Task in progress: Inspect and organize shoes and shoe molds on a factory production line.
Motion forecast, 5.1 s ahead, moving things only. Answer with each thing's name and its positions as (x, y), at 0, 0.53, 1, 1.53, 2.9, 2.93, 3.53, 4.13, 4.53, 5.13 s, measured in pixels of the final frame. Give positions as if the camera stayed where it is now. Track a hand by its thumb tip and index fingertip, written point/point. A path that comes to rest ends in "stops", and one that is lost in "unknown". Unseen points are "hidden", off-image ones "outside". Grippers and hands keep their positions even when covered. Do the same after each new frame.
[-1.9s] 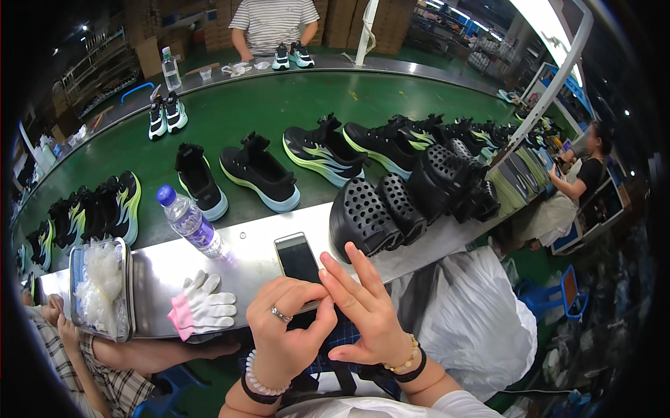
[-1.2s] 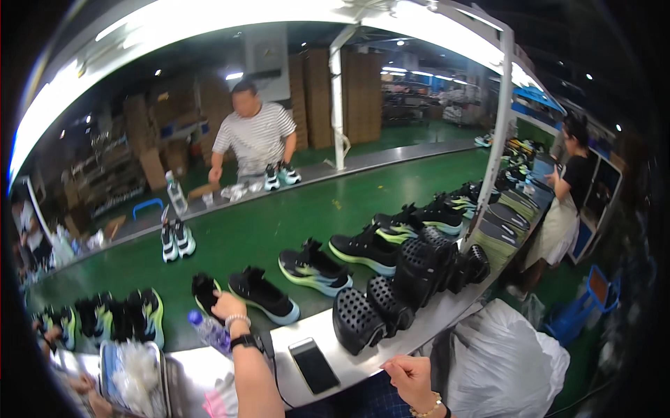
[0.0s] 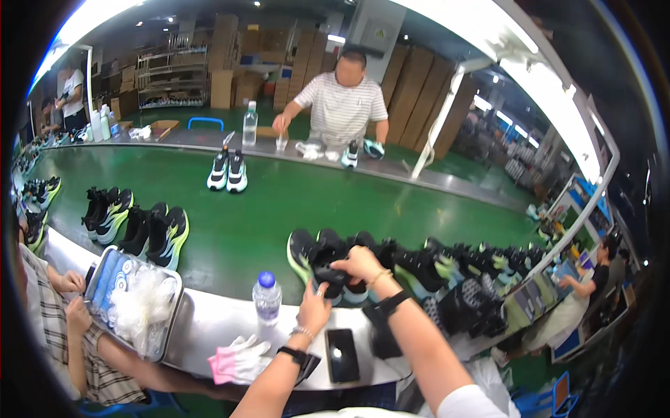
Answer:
black sneaker with green-blue sole: (312, 263) (298, 255) (302, 257) (293, 255) (270, 253) stops
black sneaker with green-blue sole: (335, 251) (335, 251) (335, 251) (335, 251) (314, 254) (314, 255) (309, 251) (296, 255) stops
black sneaker with green-blue sole: (364, 247) (364, 247) (364, 247) (364, 247) (364, 247) (364, 247) (364, 247) (364, 247) (342, 264) (334, 265)
black perforated shoe mold: hidden hidden hidden hidden (433, 322) (433, 322) (433, 322) (433, 322) (431, 322) (345, 264)
left hand: (328, 302)/(325, 285) (313, 304)/(309, 287) (299, 287)/(294, 273) (299, 253)/(298, 253) (320, 290)/(316, 285) (319, 291)/(315, 285) (316, 288)/(306, 275) (339, 296)/(333, 272) (348, 292)/(345, 281) (344, 295)/(339, 285)
right hand: (333, 266)/(350, 272) (302, 260)/(304, 261) (307, 265)/(312, 254) (430, 334)/(440, 324) (315, 260)/(318, 260) (314, 258)/(315, 258) (294, 262)/(297, 260) (405, 333)/(420, 320) (401, 346)/(425, 332) (346, 264)/(362, 259)

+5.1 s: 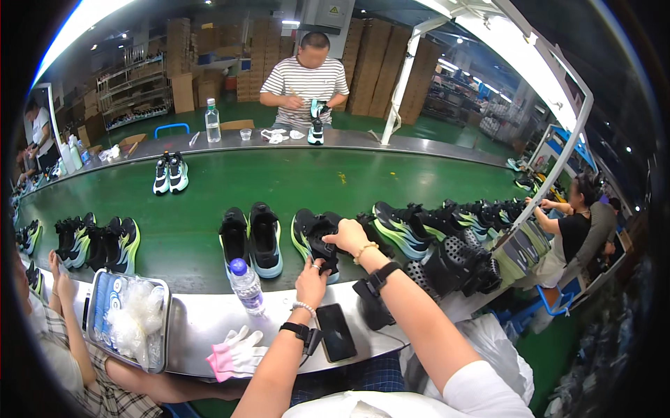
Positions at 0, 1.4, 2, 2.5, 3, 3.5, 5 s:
black sneaker with green-blue sole: (312, 242) (298, 238) (296, 242) (249, 240) stops
black sneaker with green-blue sole: (366, 235) (366, 235) (366, 235) (347, 238) (330, 236) (435, 231) (302, 236)
left hand: (328, 271)/(321, 262) (311, 277)/(304, 264) (307, 276)/(302, 266) (355, 263)/(355, 246) (348, 267)/(350, 256) outside (306, 275)/(305, 262)
right hand: (323, 240)/(339, 232) (303, 240)/(306, 242) (298, 247)/(304, 239) (420, 292)/(432, 281) (417, 307)/(437, 290) (411, 313)/(433, 295) (301, 247)/(303, 246)

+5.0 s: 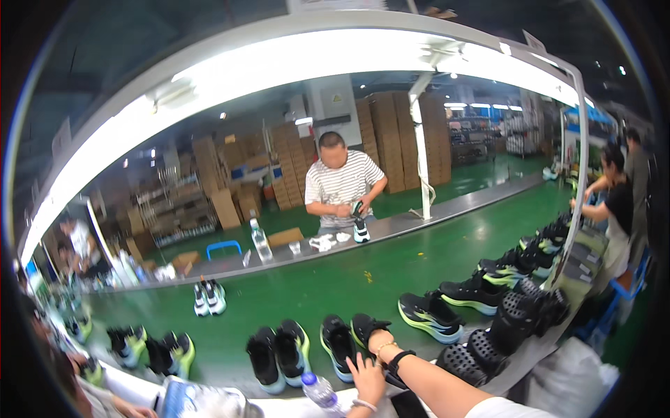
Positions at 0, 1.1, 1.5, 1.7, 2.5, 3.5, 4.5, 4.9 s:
black sneaker with green-blue sole: (370, 334) (352, 341) stops
black sneaker with green-blue sole: (430, 317) (423, 319) (413, 328) (398, 334) (389, 333) (380, 333) (380, 342) (373, 341)
black perforated shoe mold: (487, 352) (487, 352) (487, 352) (487, 352) (404, 335) hidden hidden hidden
left hand: (379, 368)/(376, 357) (439, 334)/(442, 319) (429, 345)/(419, 341) (415, 356)/(409, 348) (410, 358)/(402, 348) (397, 367)/(392, 355) (382, 331)/(372, 318) (370, 336)/(365, 316)
right hand: (371, 343)/(373, 341) (462, 391)/(471, 375) (464, 386)/(485, 365) (464, 387)/(486, 369) (394, 329)/(415, 328) (381, 334)/(383, 334) (487, 360)/(492, 351) (487, 364)/(497, 352)

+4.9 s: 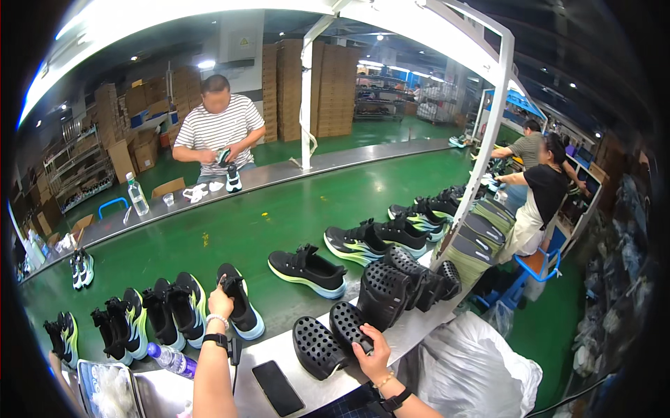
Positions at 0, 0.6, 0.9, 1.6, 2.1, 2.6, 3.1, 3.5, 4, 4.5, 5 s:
black sneaker with green-blue sole: (240, 302) (215, 302) stops
black sneaker with green-blue sole: (307, 271) (317, 276) (307, 275) (249, 311) (238, 302) (236, 292) (207, 345) stops
black perforated shoe mold: (352, 326) (347, 326) (346, 326) (265, 295) (251, 288) hidden hidden hidden hidden hidden hidden
left hand: (232, 299)/(224, 276) (271, 277)/(278, 263) (306, 294)/(308, 279) (261, 327)/(253, 309) (258, 328)/(257, 312) (254, 331)/(250, 318) (216, 319)/(222, 319) (263, 410)/(265, 406) outside outside outside
right hand: (354, 342)/(365, 330) (344, 348)/(365, 328) (344, 348)/(366, 328) (273, 314)/(292, 290) (249, 301)/(258, 290) (250, 293)/(253, 292) (227, 299)/(214, 290) (334, 406)/(268, 392) outside/(286, 416) outside outside

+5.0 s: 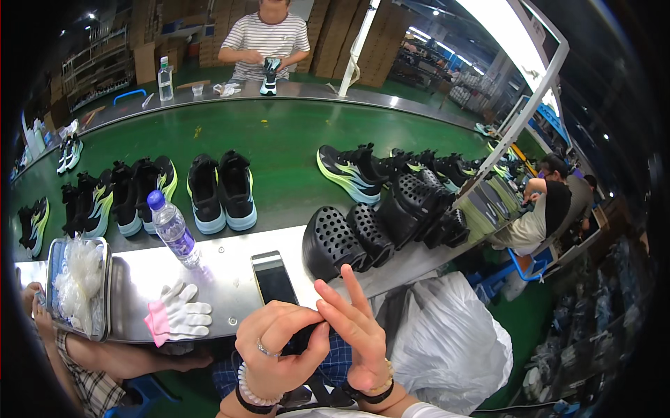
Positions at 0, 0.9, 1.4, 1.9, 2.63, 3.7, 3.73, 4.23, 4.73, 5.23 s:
left hand: (321, 324)/(316, 317) (309, 307)/(306, 302) (325, 313)/(318, 307) (340, 324)/(336, 318) (341, 311)/(341, 302) (350, 305)/(351, 296) (350, 305)/(351, 296) (342, 305)/(339, 306) (362, 293)/(363, 286) (374, 308)/(371, 299)
right hand: (360, 393)/(318, 297) (382, 365)/(325, 288) (424, 343)/(315, 290) (406, 369)/(329, 282) (331, 331)/(341, 280) (361, 307)/(352, 281) (361, 305)/(352, 282) (364, 293)/(351, 278) (432, 313)/(357, 269) (469, 323)/(359, 276)

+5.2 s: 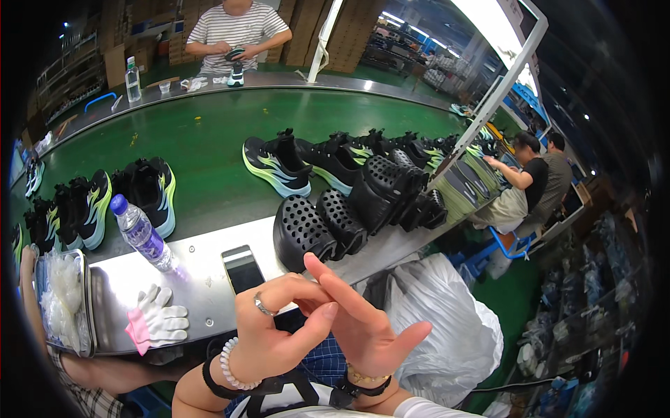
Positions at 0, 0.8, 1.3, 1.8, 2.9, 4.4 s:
left hand: (331, 309)/(326, 299) (325, 317)/(320, 302) (317, 314)/(320, 301) (311, 312)/(311, 308) (328, 348)/(335, 339) (311, 336)/(319, 341)
right hand: (448, 324)/(309, 273) (422, 366)/(306, 284) (413, 366)/(303, 287) (438, 318)/(330, 286) (448, 331)/(367, 307) (443, 358)/(341, 320)

